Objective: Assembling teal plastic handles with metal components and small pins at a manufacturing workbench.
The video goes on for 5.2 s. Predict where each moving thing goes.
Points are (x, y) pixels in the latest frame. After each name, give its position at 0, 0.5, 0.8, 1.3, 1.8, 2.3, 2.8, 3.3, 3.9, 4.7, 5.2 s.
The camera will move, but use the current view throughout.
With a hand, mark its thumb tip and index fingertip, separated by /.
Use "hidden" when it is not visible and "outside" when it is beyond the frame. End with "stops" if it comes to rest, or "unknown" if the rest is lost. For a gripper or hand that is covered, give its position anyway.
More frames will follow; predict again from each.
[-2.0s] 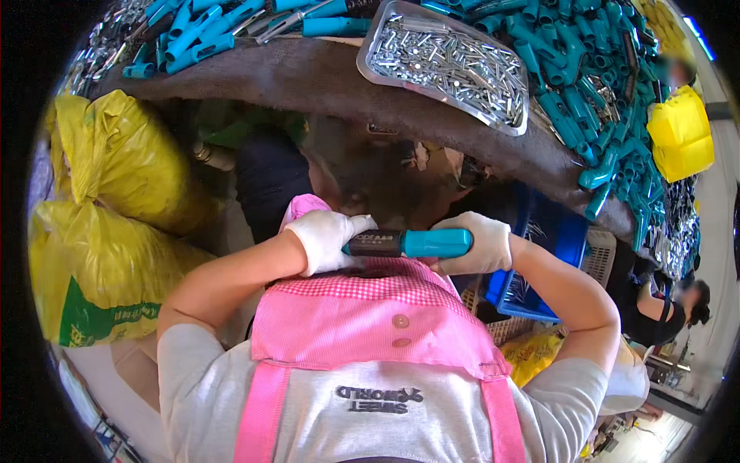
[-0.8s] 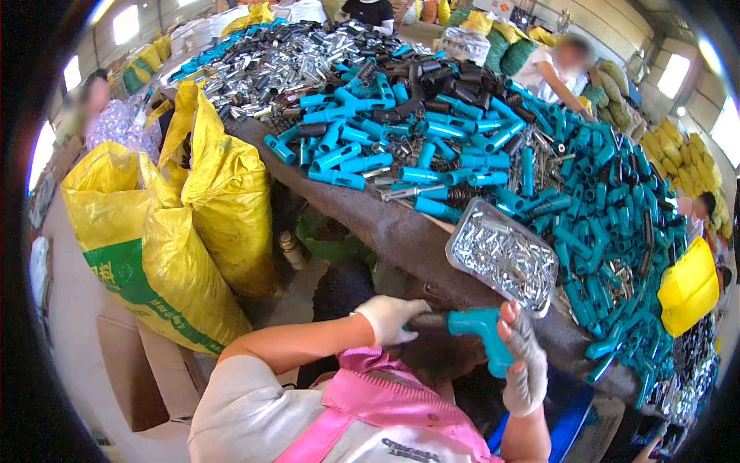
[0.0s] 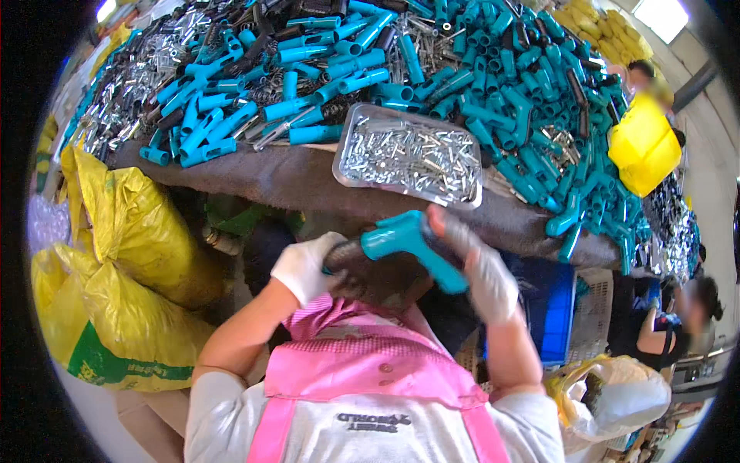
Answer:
teal and black pistol-grip tool: (364, 247) (361, 246) (343, 211) (345, 261) (346, 274) (338, 283) (332, 291) (331, 296) (331, 301) (329, 294) (389, 316)
short silver metal nozzle: hidden hidden hidden hidden (423, 247) (425, 269) (426, 275) (420, 284) (419, 296) (419, 270) hidden
left hand: (354, 285)/(352, 254) (345, 233)/(355, 225) (305, 183)/(299, 153) (360, 243)/(371, 226) (381, 277)/(393, 262) (382, 289)/(386, 263) (377, 296)/(380, 272) (374, 301)/(377, 278) (373, 309)/(379, 286) (364, 292)/(365, 272) (375, 310)/(375, 308)
right hand: (473, 251)/(445, 216) (412, 266)/(396, 253) (395, 278)/(381, 230) (441, 163)/(446, 151) (439, 256)/(418, 249) (435, 277)/(424, 246) (437, 277)/(431, 232) (427, 286)/(421, 252) (428, 292)/(422, 260) (407, 289)/(404, 258) (385, 334)/(392, 310)

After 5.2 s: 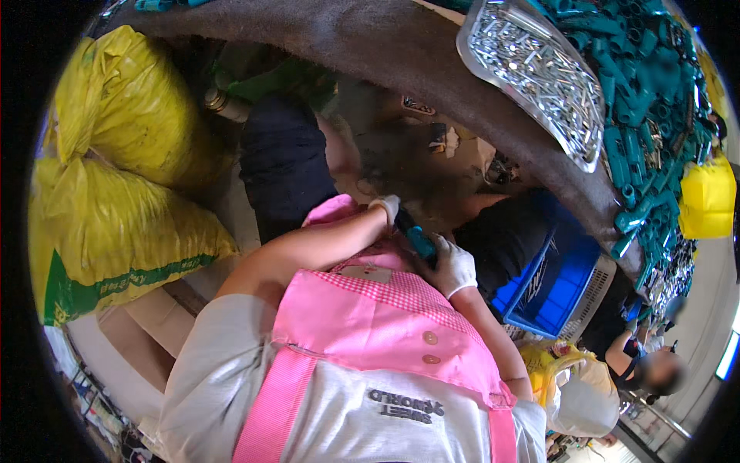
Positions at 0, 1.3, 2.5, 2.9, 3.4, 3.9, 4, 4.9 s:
teal and black pistol-grip tool: (412, 231) hidden (417, 393) (383, 380) (365, 362) (342, 337) (343, 325) hidden
short silver metal nozzle: hidden hidden (400, 397) (356, 383) (412, 347) hidden hidden hidden
left hand: (392, 215)/(391, 213) (413, 175)/(401, 172) (369, 71)/(381, 64) (384, 49)/(400, 45) (373, 75)/(397, 73) (376, 94)/(401, 89) (372, 89)/(398, 83) (426, 108)/(439, 81)
right hand: (414, 261)/(428, 233) (406, 212)/(407, 213) (443, 408)/(443, 406) (405, 389)/(404, 391) (347, 382)/(343, 371) (309, 338)/(305, 334) (306, 334)/(303, 330) (471, 318)/(468, 312)

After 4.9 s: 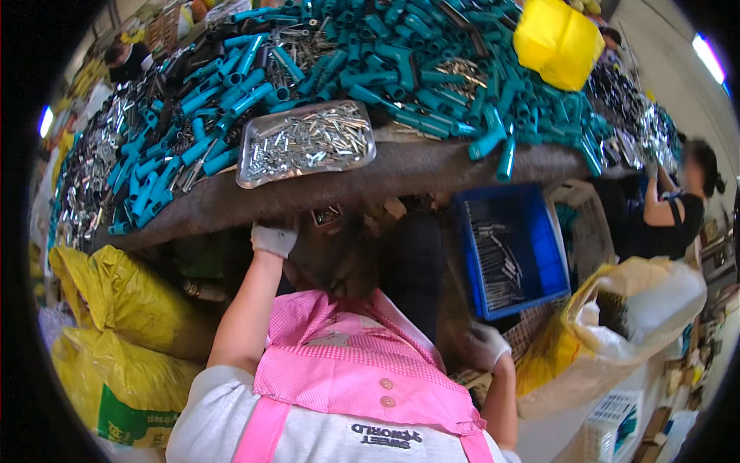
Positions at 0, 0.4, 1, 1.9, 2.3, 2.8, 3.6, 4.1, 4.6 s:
slotted silver metal tube: hidden hidden hidden (320, 75) (285, 152) (270, 191) (265, 236) (304, 260) (349, 261)
left hand: (292, 216)/(287, 195) (277, 225)/(291, 224) (252, 93)/(261, 88) (285, 122)/(287, 118) (271, 147)/(275, 142) (263, 190)/(272, 181) (265, 229)/(277, 224) (294, 254)/(314, 256) (342, 255)/(360, 256)
right hand: (458, 337)/(457, 334) (395, 130)/(393, 125) (302, 84)/(290, 84) (325, 88)/(327, 84) (310, 169)/(320, 151) (303, 195)/(294, 177) (271, 238)/(269, 214) (316, 244)/(302, 244) (371, 233)/(359, 234)

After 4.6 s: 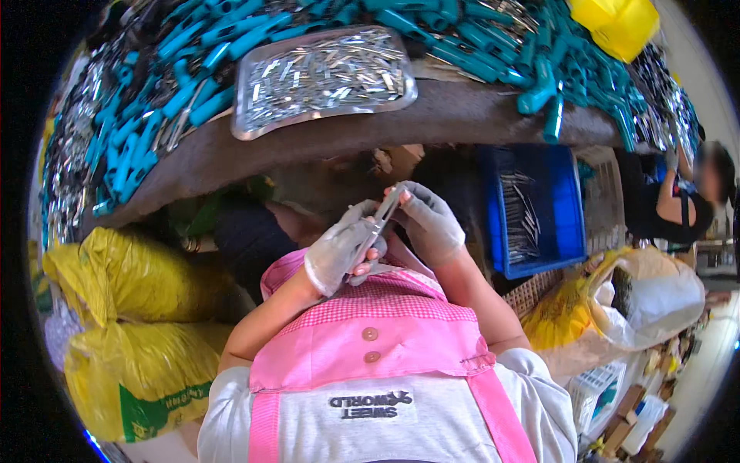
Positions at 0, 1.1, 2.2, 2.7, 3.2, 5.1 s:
slotted silver metal tube: (378, 226) (406, 210) (377, 211) (378, 213) (372, 210) (386, 237)
thin steel rod: hidden hidden hidden (526, 216) (463, 179) (415, 215)
left hand: (371, 220)/(391, 218) (400, 203)/(409, 197) (370, 203)/(379, 201) (372, 207)/(380, 203) (363, 200)/(375, 192) (378, 227)/(395, 230)
right hand: (407, 192)/(390, 191) (512, 254)/(511, 255) (500, 248)/(501, 249) (522, 227)/(520, 221) (480, 199)/(476, 189) (422, 207)/(418, 214)

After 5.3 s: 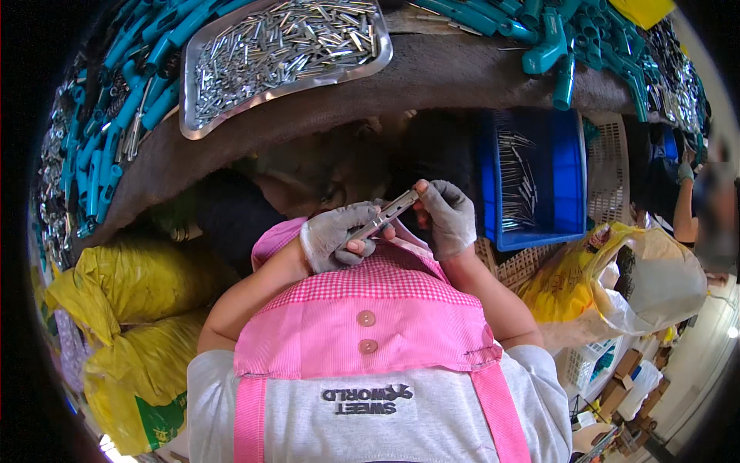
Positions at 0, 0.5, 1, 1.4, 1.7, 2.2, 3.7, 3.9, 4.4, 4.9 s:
slotted silver metal tube: (380, 219) (395, 216) (363, 197) (369, 207) (387, 195) (369, 214) (299, 180) (302, 214) (296, 227) (316, 227)
teal plastic slotted sleeve: hidden hidden hidden hidden hidden hidden (376, 90) (346, 156) (340, 193) (329, 215)
left hand: (370, 209)/(389, 212) (390, 206)/(399, 207) (358, 189)/(369, 183) (368, 201)/(375, 196) (374, 192)/(382, 187) (362, 208)/(375, 202) (283, 176)/(309, 167) (291, 204)/(313, 189) (293, 195)/(321, 201) (310, 198)/(329, 210)
right hand: (421, 183)/(417, 196) (433, 181)/(429, 196) (535, 201)/(538, 197) (527, 175)/(524, 159) (542, 168)/(551, 164) (460, 170)/(444, 142) (384, 61)/(384, 62) (364, 123)/(352, 117) (345, 152)/(351, 175) (332, 164)/(332, 181)

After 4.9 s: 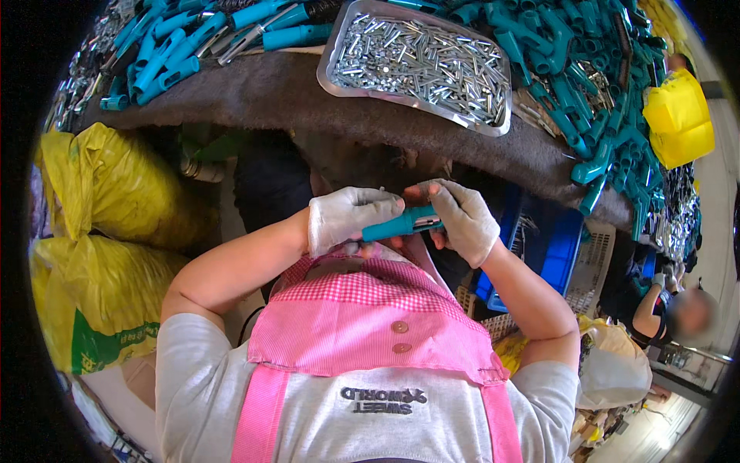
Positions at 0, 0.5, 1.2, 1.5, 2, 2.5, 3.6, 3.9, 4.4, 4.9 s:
slotted silver metal tube: (387, 228) (376, 188) (375, 187) (379, 186) (367, 197) (313, 207) (348, 199) (333, 189) hidden hidden
teal plastic slotted sleeve: (405, 223) (398, 170) (393, 165) (396, 167) (396, 159) (331, 132) (357, 129) (331, 118) (354, 124) (363, 125)
left hand: (403, 202)/(401, 218) (378, 165)/(392, 175) (375, 163)/(389, 174) (377, 166)/(391, 161) (372, 221)/(368, 159) (307, 131)/(341, 141) (341, 126)/(359, 142) (327, 110)/(347, 115) (343, 124)/(357, 116) (357, 140)/(360, 121)
right hand: (432, 184)/(413, 196) (482, 102)/(479, 84) (422, 168)/(415, 159) (403, 182)/(411, 173) (394, 171)/(393, 157) (392, 67)/(393, 59) (416, 67)/(420, 62) (354, 124)/(350, 119) (374, 130)/(375, 126) (373, 137)/(382, 132)

